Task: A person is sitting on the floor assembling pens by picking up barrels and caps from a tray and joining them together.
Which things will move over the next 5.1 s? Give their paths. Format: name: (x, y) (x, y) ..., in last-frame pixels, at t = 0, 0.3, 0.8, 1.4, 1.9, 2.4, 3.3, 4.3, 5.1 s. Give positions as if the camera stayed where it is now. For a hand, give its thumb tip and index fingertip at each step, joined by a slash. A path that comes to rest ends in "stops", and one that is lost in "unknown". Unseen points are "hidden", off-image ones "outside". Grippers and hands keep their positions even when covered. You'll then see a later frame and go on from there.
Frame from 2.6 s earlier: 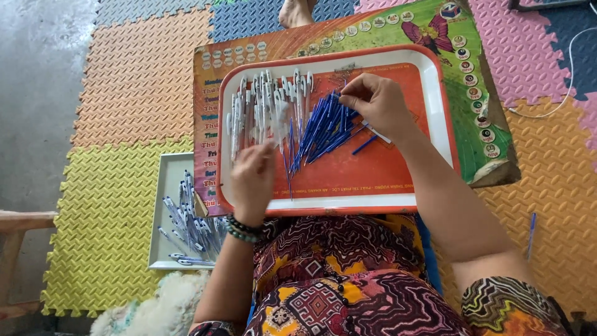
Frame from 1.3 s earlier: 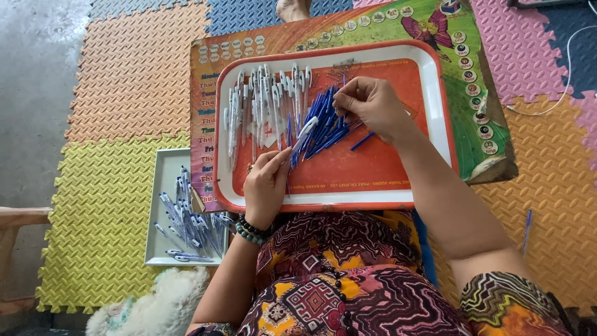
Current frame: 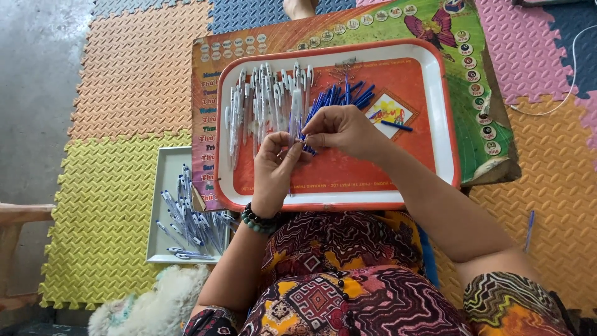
clear pen barrel with white clip: (296, 118) (292, 119) (294, 118) (288, 122) (298, 139) (289, 137) (285, 137) (294, 140) (293, 139)
thin blue ink refill: hidden hidden hidden (313, 146) (321, 109) (310, 113) (310, 111) hidden hidden
left hand: (297, 145)/(292, 138) (293, 143)/(286, 137) (296, 145)/(288, 138) (289, 149)/(285, 144) (284, 159)/(284, 150) (273, 160)/(274, 149) (268, 155)/(272, 144) (273, 159)/(279, 146) (276, 159)/(280, 149)
right hand: (306, 141)/(302, 131) (306, 149)/(297, 127) (315, 146)/(312, 125) (304, 158)/(299, 143) (326, 102)/(323, 100) (308, 116)/(302, 109) (320, 102)/(321, 101) (311, 125)/(297, 122) (363, 98)/(359, 91)

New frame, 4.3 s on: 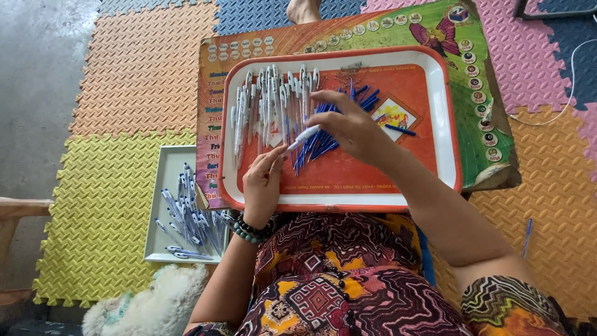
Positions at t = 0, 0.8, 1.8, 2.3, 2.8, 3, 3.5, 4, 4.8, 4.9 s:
clear pen barrel with white clip: (299, 141) (299, 139) (300, 140) (302, 142) (303, 141) (304, 142) (305, 142) (305, 144) (156, 151) (156, 177)
blue pen plunger: hidden (366, 94) (328, 114) (323, 125) (322, 125) (320, 129) hidden hidden hidden hidden
left hand: (278, 158)/(285, 146) (282, 159)/(286, 149) (281, 162)/(285, 150) (282, 161)/(286, 151) (283, 160)/(285, 150) (283, 160)/(286, 151) (284, 162)/(287, 152) (285, 163)/(288, 154) (165, 176)/(158, 169) (165, 194)/(161, 192)
right hand: (318, 126)/(305, 122) (369, 101)/(365, 95) (330, 117)/(329, 106) (328, 115)/(328, 114) (329, 119)/(328, 118) (324, 126)/(325, 127) (325, 123)/(329, 133) (324, 123)/(331, 134) (332, 136)/(332, 134) (330, 135)/(334, 134)

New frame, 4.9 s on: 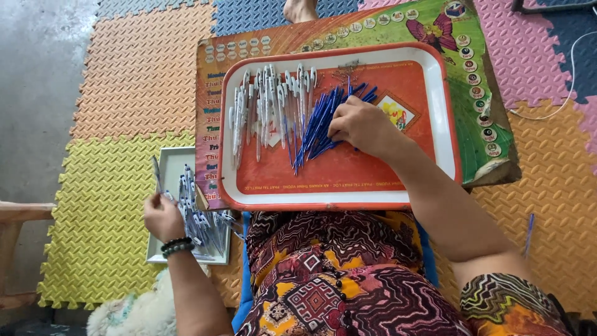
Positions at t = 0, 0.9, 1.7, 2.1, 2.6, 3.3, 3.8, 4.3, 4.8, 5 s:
clear pen barrel with white clip: (237, 126) (226, 126) (308, 136) (299, 134) (293, 133) (295, 133) (297, 134) (303, 137) (309, 140) (307, 141)
thin blue ink refill: hidden hidden hidden hidden hidden hidden (346, 114) (328, 106) (328, 121) hidden
left hand: (166, 195)/(161, 193) (230, 131)/(220, 124) (293, 159)/(296, 147) (290, 159)/(292, 149) (285, 158)/(286, 148) (285, 159)/(286, 148) (285, 159)/(286, 148) (287, 160)/(291, 149) (291, 163)/(294, 152) (290, 161)/(295, 152)
right hand: (328, 133)/(332, 132) (330, 111)/(326, 107) (328, 108)/(332, 103) (331, 112)/(330, 107) (361, 104)/(357, 102) (351, 118)/(353, 107) (350, 119)/(355, 107) (338, 101)/(341, 97) (333, 105)/(332, 107) (323, 120)/(319, 119)

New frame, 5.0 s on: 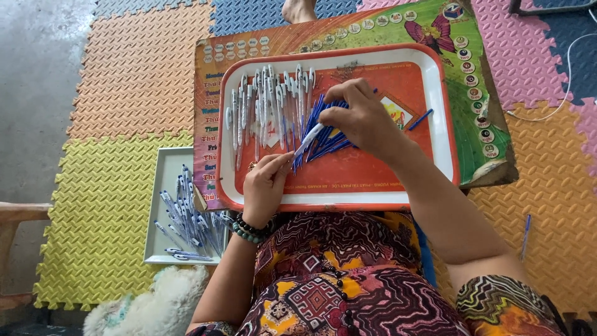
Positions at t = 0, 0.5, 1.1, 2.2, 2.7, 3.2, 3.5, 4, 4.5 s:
clear pen barrel with white clip: (306, 142) (287, 139) (307, 141) (309, 141) (309, 142) (309, 143) (310, 142) (141, 172) hidden
blue pen plunger: hidden hidden (346, 111) (326, 120) (322, 126) (322, 129) (322, 127) hidden hidden
left hand: (288, 163)/(294, 153) (288, 163)/(288, 154) (293, 165)/(296, 156) (292, 165)/(296, 156) (291, 165)/(294, 157) (290, 166)/(295, 157) (292, 165)/(297, 156) (157, 191)/(155, 190) (158, 193)/(152, 187)
right hand: (322, 122)/(318, 120) (368, 130)/(368, 125) (335, 117)/(335, 111) (327, 117)/(327, 108) (324, 125)/(323, 120) (324, 127)/(324, 125) (327, 127)/(325, 121) (368, 104)/(367, 101) (363, 82)/(356, 76)

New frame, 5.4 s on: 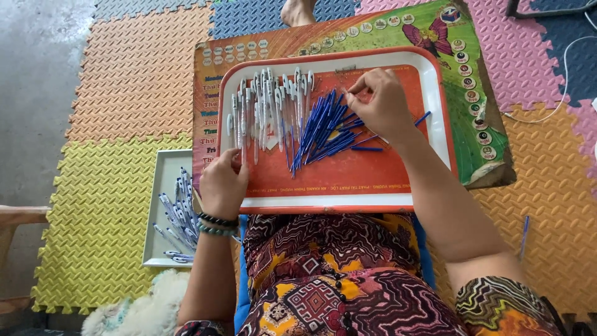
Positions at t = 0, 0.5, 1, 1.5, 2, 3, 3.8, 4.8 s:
clear pen barrel with white clip: (243, 142) (249, 156) (298, 147) (300, 147) (280, 141) (295, 145) (299, 146) (300, 147)
thin blue ink refill: hidden hidden hidden hidden (347, 139) (328, 107) (327, 119) hidden
left hand: (247, 165)/(239, 154) (252, 184)/(242, 162) (289, 171)/(288, 155) (291, 170)/(290, 154) (279, 162)/(275, 148) (287, 166)/(285, 151) (285, 167)/(287, 153) (290, 170)/(290, 157)
right hand: (351, 98)/(354, 96) (345, 102)/(342, 91) (317, 121)/(321, 114) (308, 133)/(312, 126) (361, 142)/(363, 137) (341, 99)/(345, 97) (334, 112)/(341, 107) (357, 151)/(357, 148)

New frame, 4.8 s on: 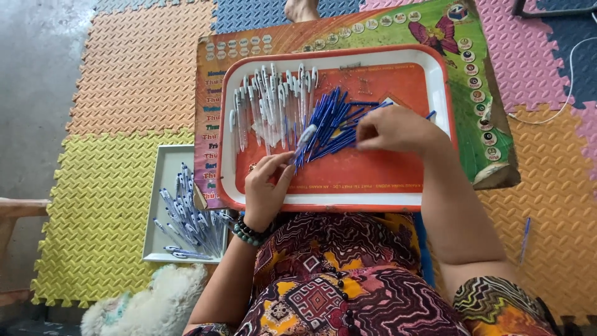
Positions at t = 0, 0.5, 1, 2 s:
blue pen plunger: (366, 146) (339, 130) (338, 122) (326, 122)
right hand: (360, 149)/(360, 145) (333, 132)/(332, 125) (332, 126)/(332, 119) (332, 111)/(332, 112)

